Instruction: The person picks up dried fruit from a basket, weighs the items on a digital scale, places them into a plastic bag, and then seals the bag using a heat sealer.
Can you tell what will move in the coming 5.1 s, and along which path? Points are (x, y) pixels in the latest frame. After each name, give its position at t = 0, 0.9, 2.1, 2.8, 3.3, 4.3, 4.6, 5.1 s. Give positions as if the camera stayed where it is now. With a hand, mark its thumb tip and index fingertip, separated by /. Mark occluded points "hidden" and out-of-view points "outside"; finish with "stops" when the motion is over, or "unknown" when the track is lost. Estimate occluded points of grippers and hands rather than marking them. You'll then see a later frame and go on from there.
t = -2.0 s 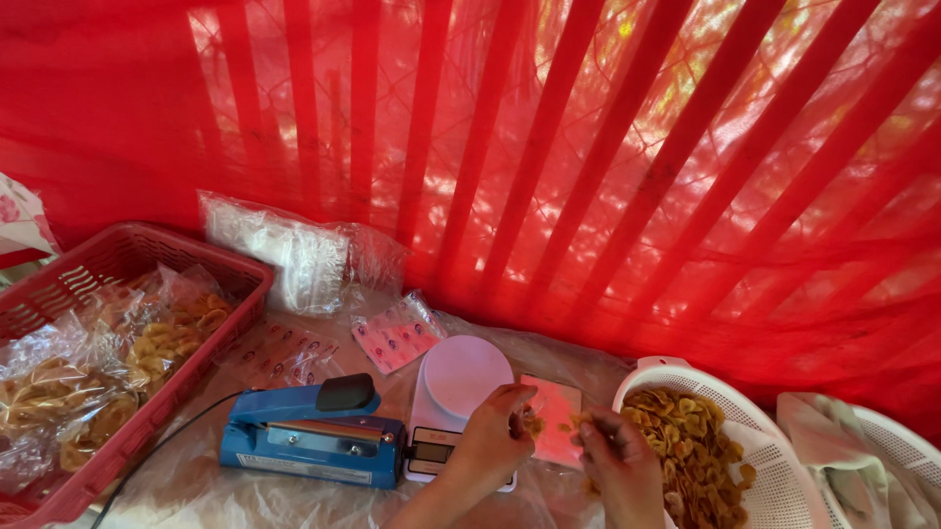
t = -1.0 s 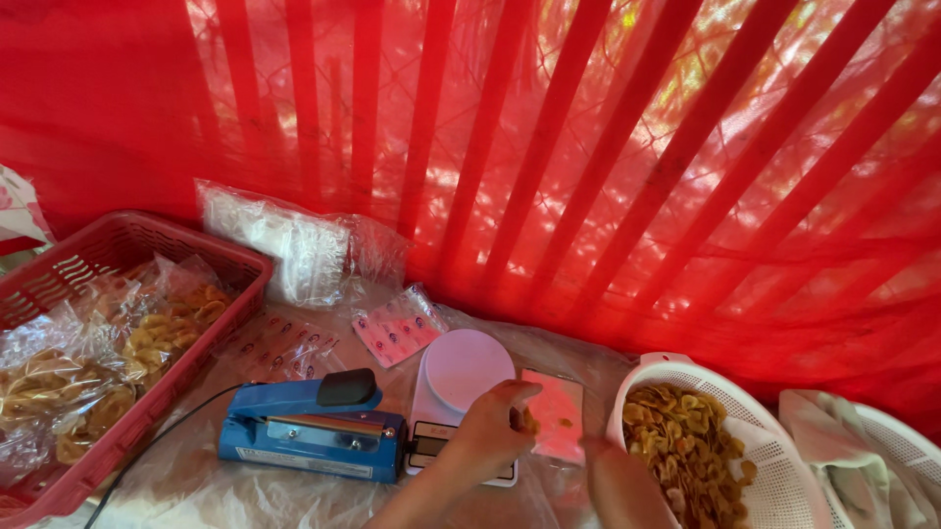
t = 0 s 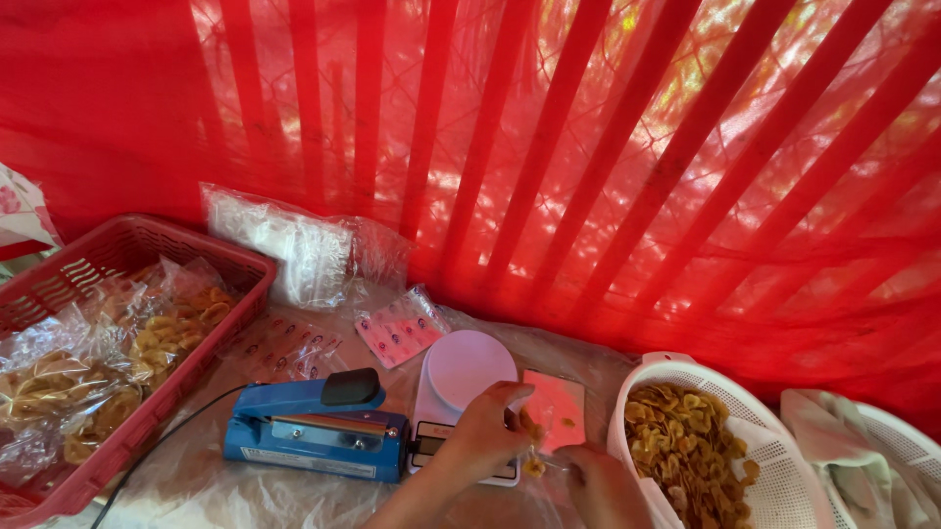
small clear plastic bag of dried fruit chips: (531, 441) (525, 423) (517, 394) (521, 408) (519, 417) (546, 433) (521, 402) (466, 363)
left hand: (532, 434)/(530, 391) (524, 432)/(526, 386) (522, 400)/(523, 360) (521, 415)/(526, 373) (520, 426)/(525, 385) (502, 399)/(513, 384) (485, 395)/(494, 369) (447, 439)/(457, 393)
right hand: (569, 471)/(561, 449) (539, 424)/(538, 392) outside/(705, 482) (719, 502)/(714, 487) (744, 492)/(738, 482) (556, 422)/(546, 404) (555, 387)/(553, 385) (511, 388)/(492, 370)

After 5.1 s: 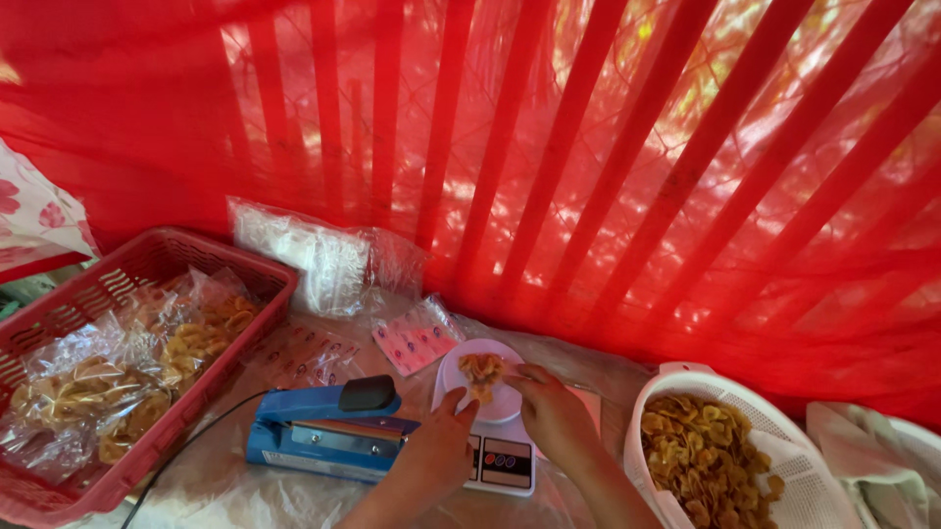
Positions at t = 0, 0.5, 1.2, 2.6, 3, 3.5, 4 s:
left hand: (462, 450)/(472, 404) (454, 437)/(475, 403) (488, 410)/(489, 382) (473, 403)/(488, 386) (466, 421)/(490, 392) (463, 440)/(489, 412) (464, 444)/(486, 412)
right hand: (526, 399)/(507, 381) (707, 432)/(721, 438) (736, 528)/(736, 508) (515, 424)/(514, 403) (544, 441)/(539, 414) (558, 433)/(550, 412) (679, 501)/(659, 460)

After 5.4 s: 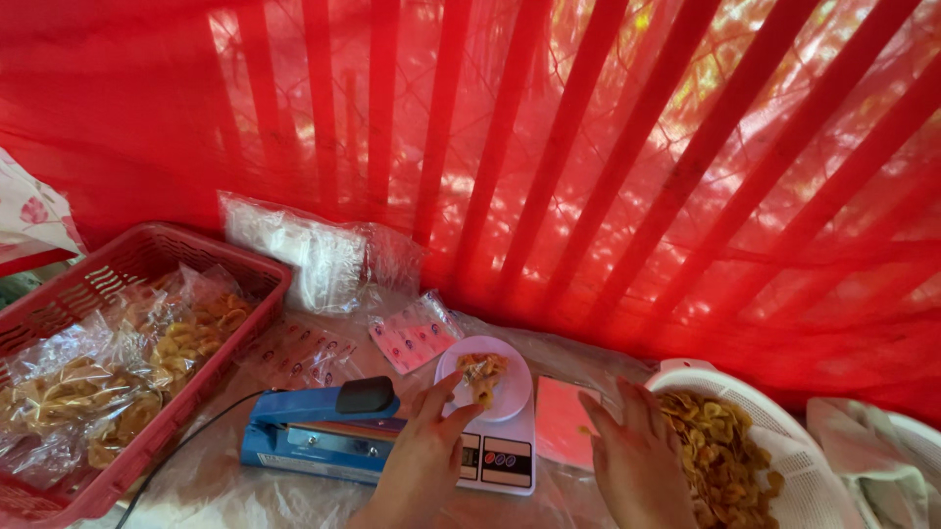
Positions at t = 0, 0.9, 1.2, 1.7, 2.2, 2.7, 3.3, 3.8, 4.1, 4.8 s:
small clear plastic bag of dried fruit chips: (479, 375) (536, 442) (530, 437) (546, 444) (528, 456) (543, 447) (515, 456) (522, 459) (508, 423) (508, 410)
left hand: (452, 445)/(477, 410) (508, 417)/(499, 408) (513, 429)/(507, 416) (521, 445)/(516, 430) (529, 431)/(531, 419) (520, 426)/(529, 425) (489, 408)/(515, 407) (495, 428)/(515, 435) (475, 402)/(498, 398) (483, 370)/(509, 373)
right hand: (595, 444)/(583, 390) (563, 425)/(570, 418) (573, 443)/(580, 438) (581, 467)/(589, 450) (551, 444)/(547, 419) (573, 419)/(562, 414) (556, 391)/(546, 386) (554, 426)/(541, 425) (542, 430)/(534, 420) (549, 397)/(546, 392)

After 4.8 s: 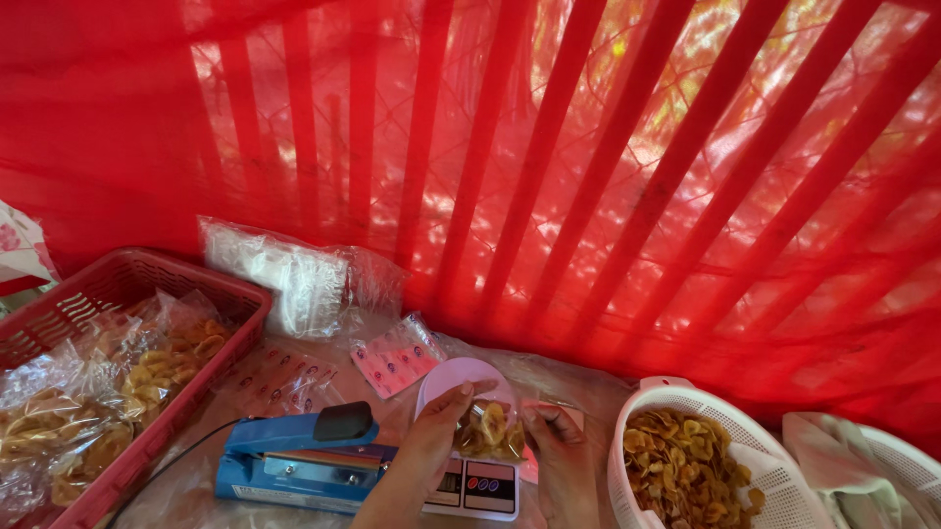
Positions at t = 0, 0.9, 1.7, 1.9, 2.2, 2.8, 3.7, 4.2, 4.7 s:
small clear plastic bag of dried fruit chips: (491, 428) (508, 441) (492, 461) (488, 456) (483, 454) (482, 460) (446, 479) (471, 440) (479, 450)
left hand: (466, 386)/(492, 390) (479, 389)/(503, 399) (466, 403)/(494, 408) (479, 409)/(495, 417) (469, 406)/(493, 415) (482, 415)/(503, 414) (423, 442)/(442, 434) (470, 470)/(472, 433) (459, 461)/(470, 420)
right hand: (532, 413)/(529, 409) (565, 403)/(550, 401) (531, 429)/(521, 423) (527, 424)/(516, 421) (528, 422)/(517, 415) (512, 438)/(522, 406) (480, 448)/(474, 447) (519, 438)/(514, 430) (522, 444)/(517, 438)

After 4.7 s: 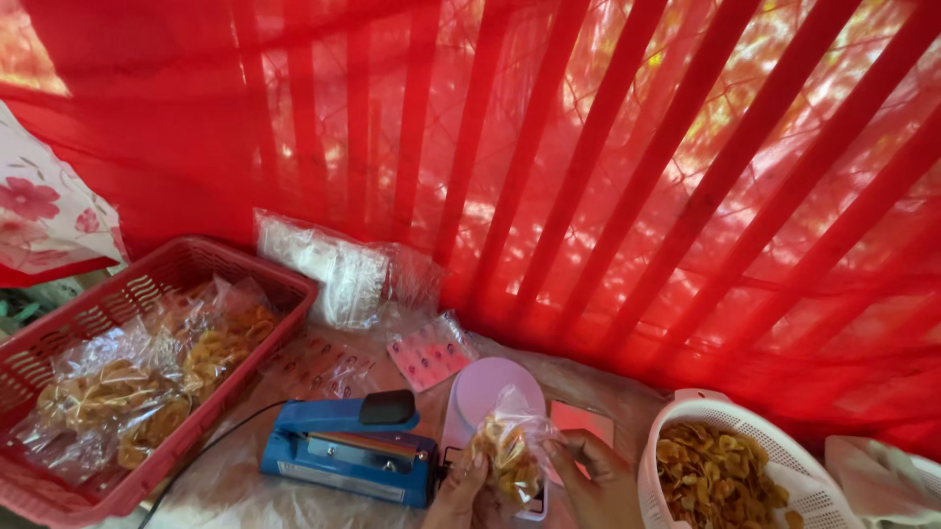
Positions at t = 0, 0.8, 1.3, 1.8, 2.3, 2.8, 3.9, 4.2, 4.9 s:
small clear plastic bag of dried fruit chips: (510, 450) (509, 451) (544, 464) (543, 449) (501, 467) (363, 465) (370, 446) (368, 446) (368, 418)
left hand: (491, 459)/(501, 420) (468, 431)/(500, 416) (520, 444)/(525, 426) (519, 408)/(539, 419) (460, 441)/(473, 437) (347, 508)/(341, 482) (363, 470)/(337, 456) (360, 469)/(333, 457) (357, 463)/(326, 452)
right hand: (553, 447)/(548, 442) (555, 442)/(554, 423) (568, 445)/(566, 443) (587, 438)/(575, 422) (534, 430)/(517, 427) (383, 455)/(377, 436) (416, 487)/(401, 467) (411, 491)/(400, 451) (434, 429)/(426, 400)

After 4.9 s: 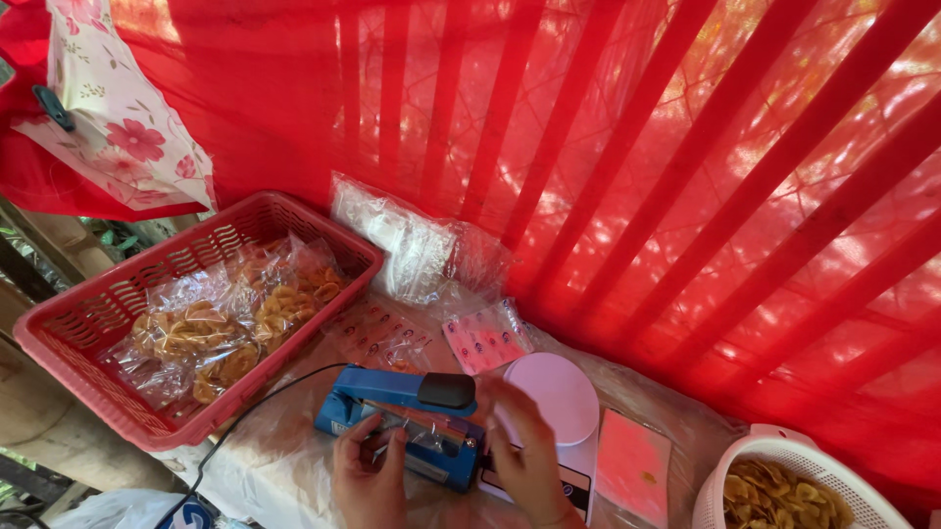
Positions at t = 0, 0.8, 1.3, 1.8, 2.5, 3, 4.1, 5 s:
left hand: (401, 435)/(374, 419) (399, 438)/(371, 420) (398, 442)/(373, 423) (400, 440)/(392, 424) (403, 440)/(384, 425) (404, 438)/(387, 423) (408, 429)/(380, 423) (397, 427)/(402, 437)
right hand: (484, 419)/(480, 388) (464, 436)/(457, 413) (468, 440)/(459, 420) (493, 434)/(458, 424) (493, 435)/(461, 425) (464, 438)/(454, 408) (467, 448)/(448, 418) (475, 456)/(450, 427)

